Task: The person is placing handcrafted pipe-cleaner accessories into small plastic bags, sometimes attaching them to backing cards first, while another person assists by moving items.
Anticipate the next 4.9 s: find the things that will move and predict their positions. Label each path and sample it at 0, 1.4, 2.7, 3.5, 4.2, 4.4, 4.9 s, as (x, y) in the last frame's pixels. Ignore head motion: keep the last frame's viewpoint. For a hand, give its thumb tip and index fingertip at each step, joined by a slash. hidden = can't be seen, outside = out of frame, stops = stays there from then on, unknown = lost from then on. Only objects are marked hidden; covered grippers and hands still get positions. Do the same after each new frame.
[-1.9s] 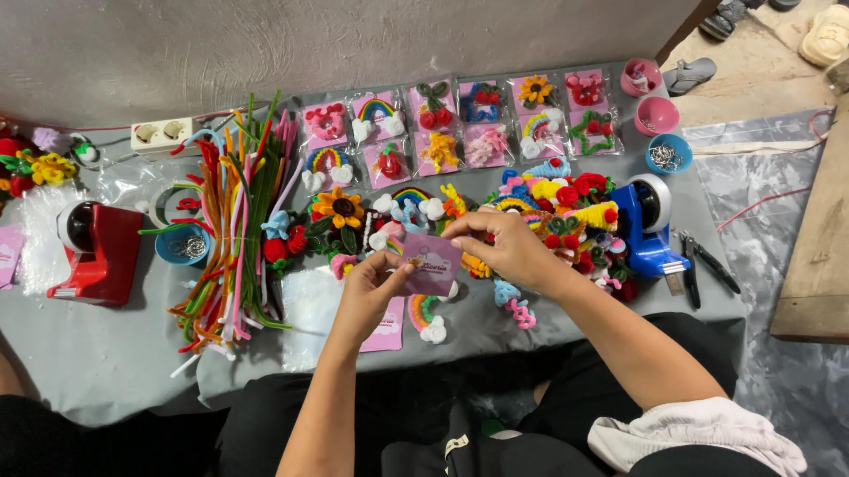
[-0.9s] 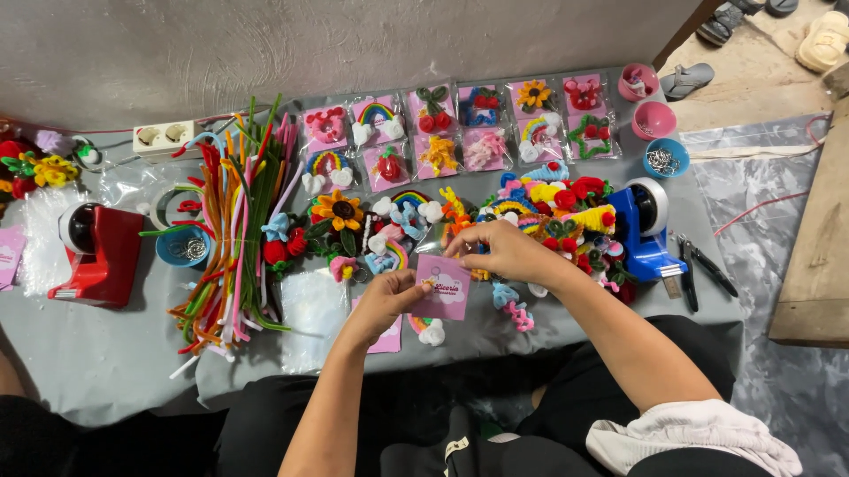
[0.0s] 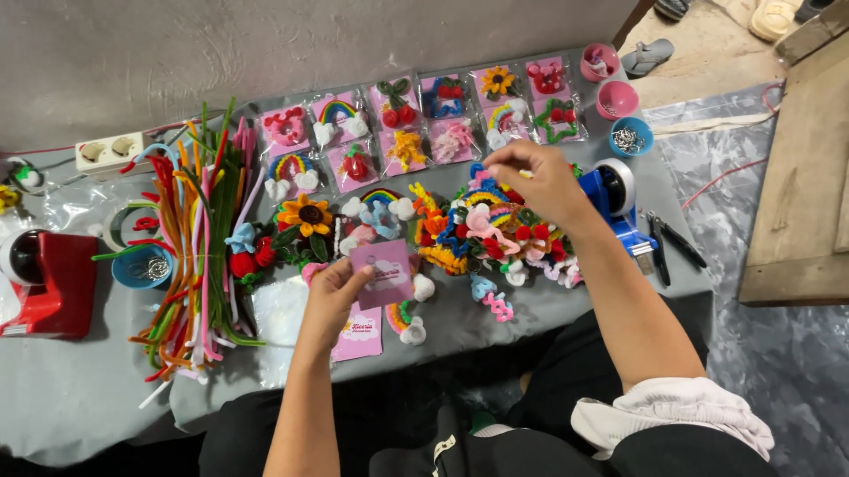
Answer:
pink backing card in clear plastic bag: (382, 273) (365, 270) (372, 271) (344, 287) (326, 301) stops
pipe-cleaner rainbow with clouds: (486, 200) (486, 200) hidden (505, 191) stops
left hand: (369, 272)/(373, 265) (351, 268)/(354, 259) (358, 273)/(364, 262) (320, 288)/(321, 281) (297, 293)/(298, 295) (294, 296)/(298, 300) (288, 291)/(293, 298)
right hand: (491, 176)/(484, 168) (567, 195)/(563, 185) (524, 201)/(517, 197) (525, 188)/(510, 183) (531, 206)/(522, 196) (537, 195)/(527, 186) (510, 200)/(503, 188)

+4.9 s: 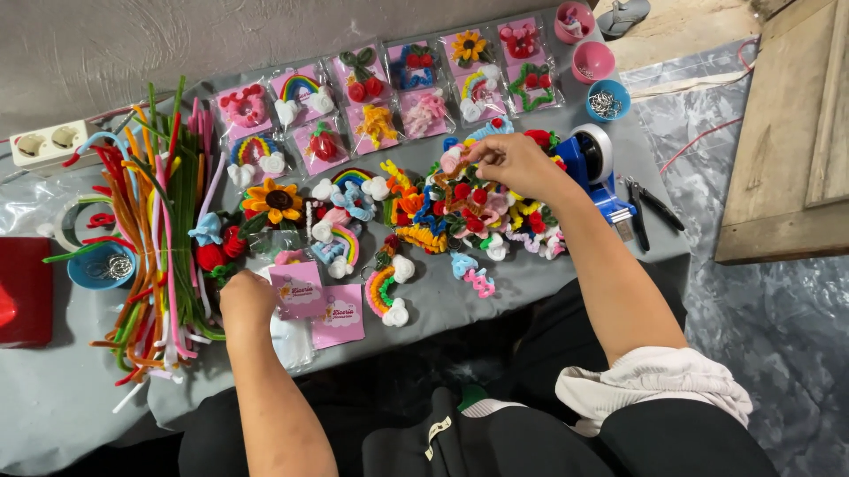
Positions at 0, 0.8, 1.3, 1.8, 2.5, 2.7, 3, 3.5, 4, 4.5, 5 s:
pink backing card in clear plastic bag: (297, 290) (283, 268) (284, 272) (286, 269) (285, 269) (286, 269) (284, 268) (285, 267) (285, 266) (283, 268) (276, 260)
blue and pink pipe-cleaner accessory: (450, 144) (450, 144) (450, 144) (450, 144) (450, 144) (450, 144) (450, 144) (450, 144) (450, 144) (427, 163) (417, 172)
left hand: (256, 283)/(262, 289) (238, 272)/(247, 272) (242, 273)/(245, 274) (244, 272)/(245, 270) (244, 271)/(247, 269) (243, 270)/(246, 268) (242, 269)/(247, 268) (242, 269)/(248, 268) (242, 269)/(247, 268) (241, 270)/(247, 268) (243, 263)/(248, 259)
right hand: (481, 175)/(473, 162) (583, 175)/(580, 172) (463, 199)/(463, 176) (420, 199)/(412, 187) (396, 227)/(390, 207) (390, 245)/(378, 223) (403, 196)/(399, 181) (420, 196)/(418, 181) (460, 172)/(457, 160) (447, 155)/(431, 154) (451, 146)/(436, 148)

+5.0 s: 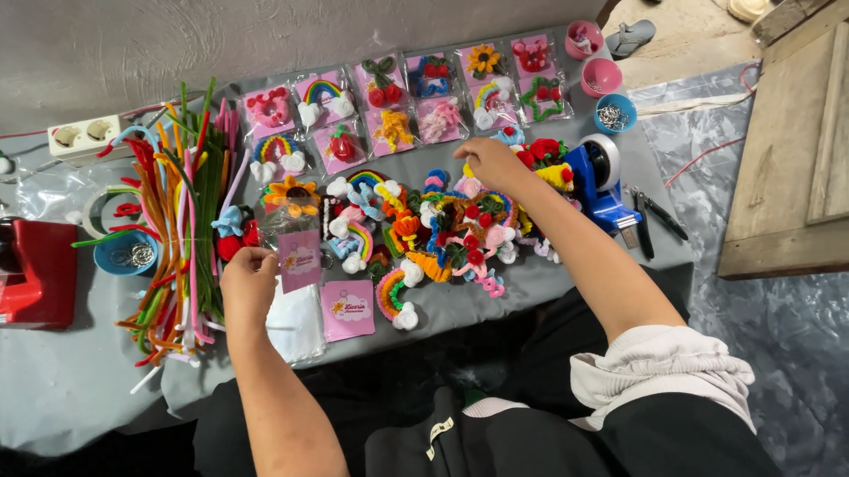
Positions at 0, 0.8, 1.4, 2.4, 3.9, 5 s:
pink backing card in clear plastic bag: (300, 260) (375, 246) (408, 267) (400, 266) (421, 269) (421, 276)
blue and pink pipe-cleaner accessory: (436, 182) (457, 172) (452, 196) (455, 194) (426, 235) (451, 207)
left hand: (269, 261)/(273, 258) (350, 241)/(355, 230) (398, 259)/(404, 262) (390, 256)/(397, 255) (404, 258)/(410, 258) (414, 270)/(416, 276)
right hand: (470, 157)/(456, 159) (455, 184)/(449, 170) (462, 187)/(457, 174) (473, 179)/(461, 173) (440, 237)/(434, 233) (461, 199)/(463, 194)

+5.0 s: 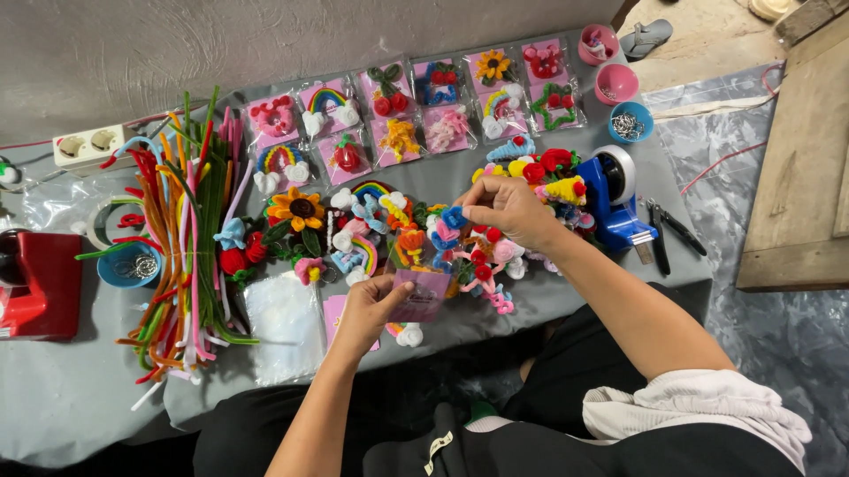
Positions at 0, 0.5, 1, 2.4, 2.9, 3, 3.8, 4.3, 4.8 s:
pink backing card in clear plastic bag: (419, 294) (424, 303) (431, 321) (404, 274) (403, 275) (401, 277) (397, 281) (400, 275) (355, 258)
blue and pink pipe-cleaner accessory: (450, 224) (434, 255) (438, 294) (412, 267) (413, 270) (410, 272) (407, 277) (405, 276) (358, 255)
left hand: (412, 287)/(413, 293) (421, 290)/(422, 296) (418, 291)/(423, 296) (379, 265)/(386, 258) (376, 262)/(384, 258) (374, 260)/(383, 256) (375, 263)/(385, 259) (383, 265)/(387, 259) (330, 253)/(339, 257)
right hand: (461, 215)/(463, 210) (441, 243)/(439, 238) (448, 274)/(447, 276) (435, 261)/(427, 252) (439, 256)/(430, 250) (437, 265)/(428, 254) (430, 284)/(410, 268) (445, 242)/(423, 241) (489, 202)/(473, 199)

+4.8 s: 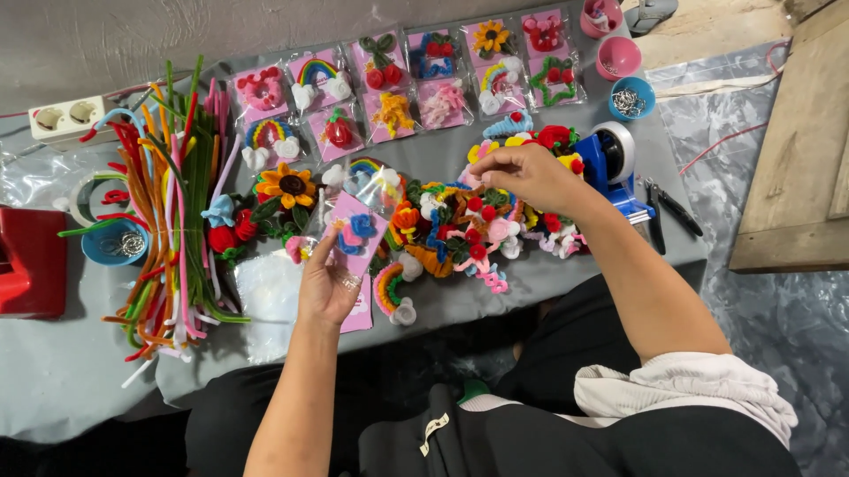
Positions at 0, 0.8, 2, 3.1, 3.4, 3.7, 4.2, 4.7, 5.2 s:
pink backing card in clear plastic bag: (353, 236) (331, 232) (315, 232) (319, 229) (320, 229) (322, 230) (327, 229) stops
blue and pink pipe-cleaner accessory: (356, 233) (335, 229) (317, 229) (320, 228) (321, 228) (323, 229) (330, 226) stops
light blue pipe-cleaner cone: (509, 126) (509, 126) (509, 126) (509, 126) (509, 126) (509, 126) (509, 126) (502, 133) (502, 149)
yellow and pink pipe-cleaner accessory: (483, 152) (483, 152) (483, 152) (483, 152) (488, 158) (479, 154) (460, 202) (458, 225) (458, 225)
left hand: (328, 230)/(337, 235) (308, 231)/(317, 231) (289, 231)/(301, 226) (294, 231)/(304, 230) (294, 229)/(305, 231) (296, 230)/(307, 232) (300, 228)/(310, 232) (306, 230)/(313, 234) (308, 230)/(315, 232)
right hand: (490, 179)/(474, 175) (516, 218)/(503, 197) (431, 216)/(420, 187) (493, 164)/(484, 140) (493, 175)/(492, 168) (494, 161)/(484, 162) (475, 200)/(466, 194) (512, 129)/(508, 118) (509, 144)/(498, 143)

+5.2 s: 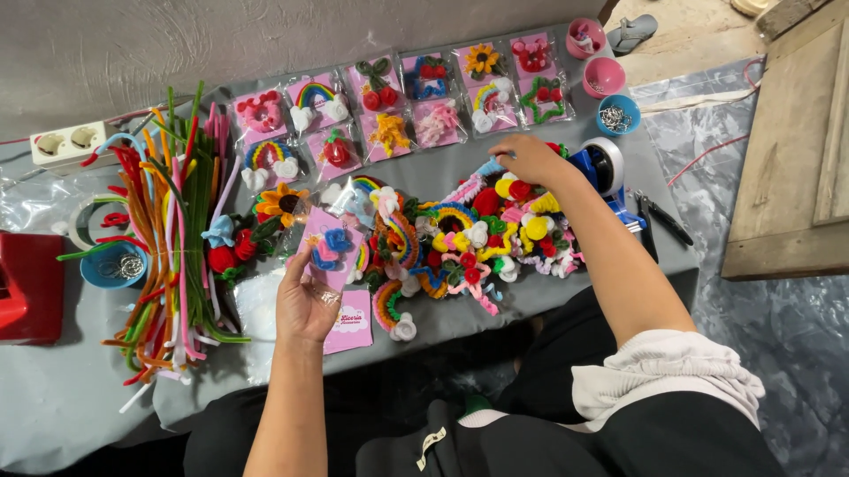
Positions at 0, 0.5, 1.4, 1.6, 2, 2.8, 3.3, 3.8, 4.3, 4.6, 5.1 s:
pink backing card in clear plastic bag: (328, 248) (325, 248) (325, 248) (326, 247) (325, 249) (329, 251) (362, 256) (392, 263) (409, 269) stops
blue and pink pipe-cleaner accessory: (330, 246) (328, 246) (328, 247) (327, 247) (327, 248) (331, 250) (369, 256) (399, 265) (411, 272) stops
blue and yellow pipe-cleaner accessory: hidden hidden hidden hidden hidden (576, 188) (527, 173) (445, 215) (417, 241) (411, 249) (409, 247)
yellow pipe-cleaner cone with red dot: hidden hidden (460, 182) (439, 189) stops
left hand: (302, 250)/(310, 251) (299, 248)/(307, 254) (299, 249)/(309, 253) (299, 250)/(309, 251) (299, 250)/(309, 252) (302, 252)/(311, 252) (340, 249)/(338, 251) (361, 254)/(370, 255) (372, 254)/(384, 256) (376, 244)/(386, 264) (395, 264)/(399, 262)
right hand: (501, 157)/(490, 156) (527, 186)/(530, 179) (466, 199)/(468, 171) (447, 200)/(444, 174) (479, 187)/(472, 167) (591, 193)/(587, 184) (547, 178)/(545, 169) (463, 214)/(456, 206) (438, 234)/(432, 221) (423, 240)/(422, 231) (447, 218)/(429, 232)

